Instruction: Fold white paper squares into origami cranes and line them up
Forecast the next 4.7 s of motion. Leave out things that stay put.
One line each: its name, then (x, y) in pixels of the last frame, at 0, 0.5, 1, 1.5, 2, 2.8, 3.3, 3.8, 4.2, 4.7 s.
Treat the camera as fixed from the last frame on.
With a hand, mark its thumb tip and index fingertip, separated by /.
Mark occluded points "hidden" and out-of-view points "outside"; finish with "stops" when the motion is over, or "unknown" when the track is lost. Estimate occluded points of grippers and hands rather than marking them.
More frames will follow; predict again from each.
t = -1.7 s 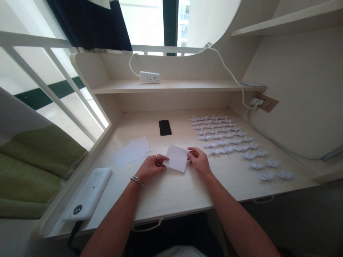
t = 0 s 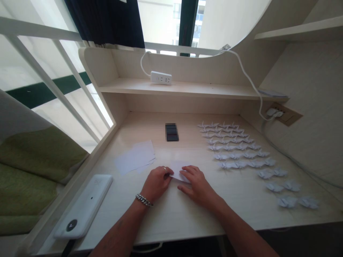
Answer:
white paper square: (178, 173) (182, 183) (186, 184) (185, 184) (186, 182) (188, 185) (189, 186) (189, 186) (189, 186) (186, 184)
left hand: (168, 177)/(173, 175) (177, 202)/(181, 190) (180, 199)/(185, 194) (162, 196)/(164, 190) (172, 199)/(174, 192) (181, 198)/(184, 192) (179, 197)/(185, 194) (178, 196)/(184, 192) (177, 193)/(182, 193) (181, 197)/(187, 198)
right hand: (180, 186)/(179, 173) (190, 193)/(183, 189) (200, 194)/(193, 189) (201, 196)/(192, 192) (200, 199)/(191, 193) (201, 198)/(194, 193) (201, 197)/(194, 193) (202, 197)/(194, 192) (203, 195)/(194, 191) (197, 196)/(189, 193)

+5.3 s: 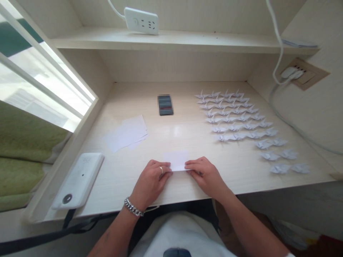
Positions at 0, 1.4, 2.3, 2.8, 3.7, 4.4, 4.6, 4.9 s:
left hand: (170, 172)/(173, 172) (167, 156)/(162, 153) (167, 155)/(162, 154) (167, 155)/(163, 155) (167, 155)/(162, 155) (167, 156)/(167, 157) (169, 155)/(167, 156) (170, 156)/(167, 156)
right hand: (190, 170)/(184, 169) (186, 154)/(190, 156) (186, 154)/(191, 156) (186, 154)/(190, 157) (186, 154)/(190, 157) (186, 155)/(191, 153) (186, 154)/(189, 152) (179, 163)/(173, 160)

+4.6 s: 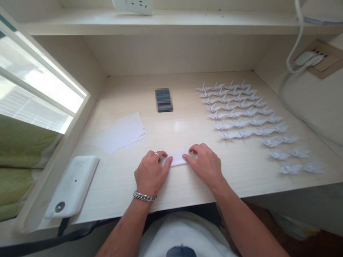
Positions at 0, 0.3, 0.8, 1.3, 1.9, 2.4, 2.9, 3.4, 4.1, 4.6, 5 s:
white paper square: (177, 159) (173, 162) (175, 159) (176, 158) (176, 159) (176, 159) (176, 160) (176, 160) (181, 159) (181, 160) (173, 151)
left hand: (168, 157)/(166, 157) (170, 157)/(166, 157) (165, 176)/(173, 165) (178, 180)/(180, 166) (171, 187)/(167, 168) (170, 185)/(176, 167) (173, 185)/(177, 168) (167, 188)/(162, 170) (171, 169)/(172, 174) (175, 160)/(176, 163) (169, 145)/(168, 147)
right hand: (187, 154)/(190, 152) (179, 165)/(173, 161) (171, 180)/(172, 162) (191, 177)/(191, 161) (174, 186)/(174, 165) (176, 184)/(176, 166) (176, 184)/(174, 166) (171, 187)/(172, 168) (194, 173)/(190, 163) (188, 160)/(183, 161) (180, 144)/(179, 147)

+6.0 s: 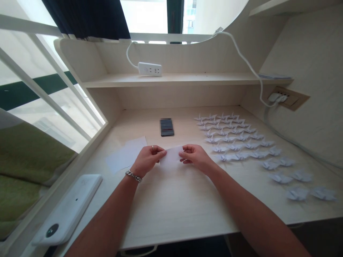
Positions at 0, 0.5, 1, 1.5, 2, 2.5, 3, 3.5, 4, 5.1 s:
white paper square: (171, 157) (170, 161) (168, 161) (168, 165) stops
left hand: (168, 152)/(166, 155) (171, 159)/(169, 158) (171, 157)/(169, 156) (173, 160)/(172, 159) (170, 158)/(171, 158) (170, 158)/(171, 160) (170, 157)/(171, 159) (171, 158)/(172, 160) (172, 159)/(173, 159) (171, 156)/(172, 154)
right hand: (177, 153)/(178, 151) (176, 158)/(175, 158) (177, 157)/(176, 155) (175, 160)/(174, 158) (178, 159)/(175, 155) (178, 158)/(176, 154) (180, 155)/(178, 152) (179, 156)/(176, 155) (175, 160)/(173, 158) (173, 159)/(172, 158)

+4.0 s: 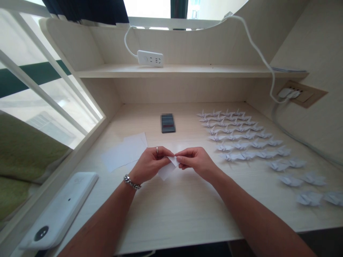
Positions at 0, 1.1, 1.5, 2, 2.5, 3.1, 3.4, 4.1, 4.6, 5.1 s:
white paper square: (168, 166) (168, 164) (169, 162) (169, 161) (168, 160) (170, 156) (170, 156) (168, 158) (167, 161) (167, 163)
left hand: (174, 159)/(174, 158) (172, 155)/(173, 152) (172, 153)/(172, 150) (176, 158)/(174, 152) (177, 160)/(174, 153) (170, 151)/(169, 147) (173, 155)/(171, 148) (176, 158)/(172, 151) (172, 154)/(171, 157) (174, 156)/(172, 158)

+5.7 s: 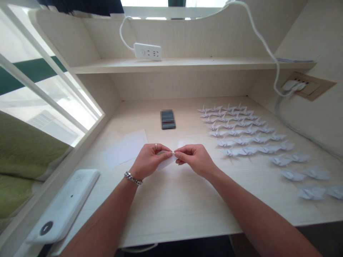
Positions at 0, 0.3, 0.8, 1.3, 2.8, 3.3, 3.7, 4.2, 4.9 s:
white paper square: (167, 160) (167, 160) (166, 159) (165, 158) (166, 159) (169, 162) (169, 161) (169, 153) (170, 158)
left hand: (172, 153)/(172, 156) (173, 154)/(172, 156) (172, 152)/(171, 153) (172, 151)/(169, 154) (161, 141)/(161, 141) (175, 155)/(172, 155) (172, 152)/(171, 156) (162, 143)/(164, 146) (169, 153)/(170, 150)
right hand: (174, 154)/(172, 155) (174, 158)/(172, 156) (174, 157)/(174, 149) (181, 145)/(178, 145) (174, 153)/(176, 155) (173, 155)/(174, 156) (174, 152)/(175, 156) (177, 148)/(179, 152) (174, 152)/(176, 156)

